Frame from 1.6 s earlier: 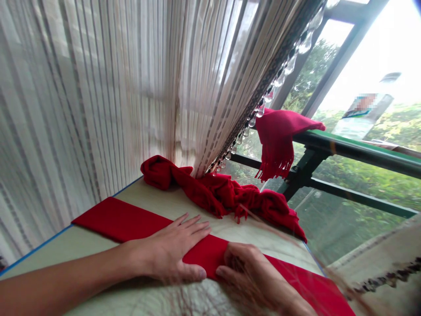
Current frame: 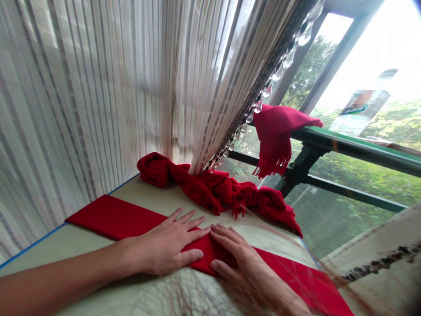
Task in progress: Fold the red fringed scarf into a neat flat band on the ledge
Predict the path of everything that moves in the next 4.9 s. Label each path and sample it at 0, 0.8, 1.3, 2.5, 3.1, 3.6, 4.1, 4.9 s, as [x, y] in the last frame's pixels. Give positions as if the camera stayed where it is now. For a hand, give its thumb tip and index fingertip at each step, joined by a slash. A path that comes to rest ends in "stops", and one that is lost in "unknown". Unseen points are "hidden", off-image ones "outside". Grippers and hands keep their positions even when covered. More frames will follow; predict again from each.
left hand: [202, 258]/[212, 231] [203, 270]/[214, 228] [206, 263]/[213, 228] [202, 273]/[211, 230] [204, 272]/[210, 229] [205, 273]/[211, 229] [200, 251]/[212, 228] [200, 258]/[210, 238]
right hand: [210, 264]/[207, 233] [204, 260]/[210, 225] [203, 266]/[208, 227] [209, 260]/[207, 231] [208, 264]/[208, 230] [207, 274]/[209, 230] [207, 267]/[208, 229] [211, 259]/[210, 252]

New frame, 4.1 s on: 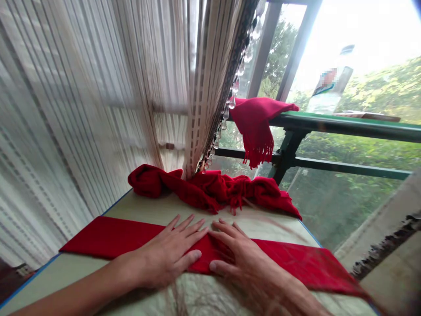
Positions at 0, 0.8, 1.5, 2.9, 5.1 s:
folded red scarf band: [205, 249] [206, 250] [205, 251] [202, 252] [196, 241]
left hand: [201, 255]/[210, 230] [202, 262]/[210, 240] [206, 272]/[210, 232] [203, 277]/[210, 229] [200, 250]/[204, 223]
right hand: [210, 269]/[207, 232] [213, 260]/[212, 254] [211, 275]/[207, 237] [204, 259]/[208, 223] [326, 251]/[314, 236]

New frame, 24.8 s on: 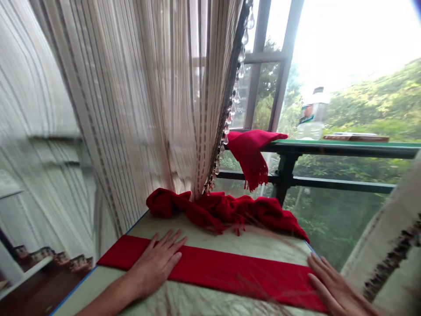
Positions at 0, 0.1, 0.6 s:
folded red scarf band: [207, 268] [207, 267] [200, 262]
right hand: [319, 292]/[304, 267] [314, 282]/[303, 259] [313, 273]/[306, 256]

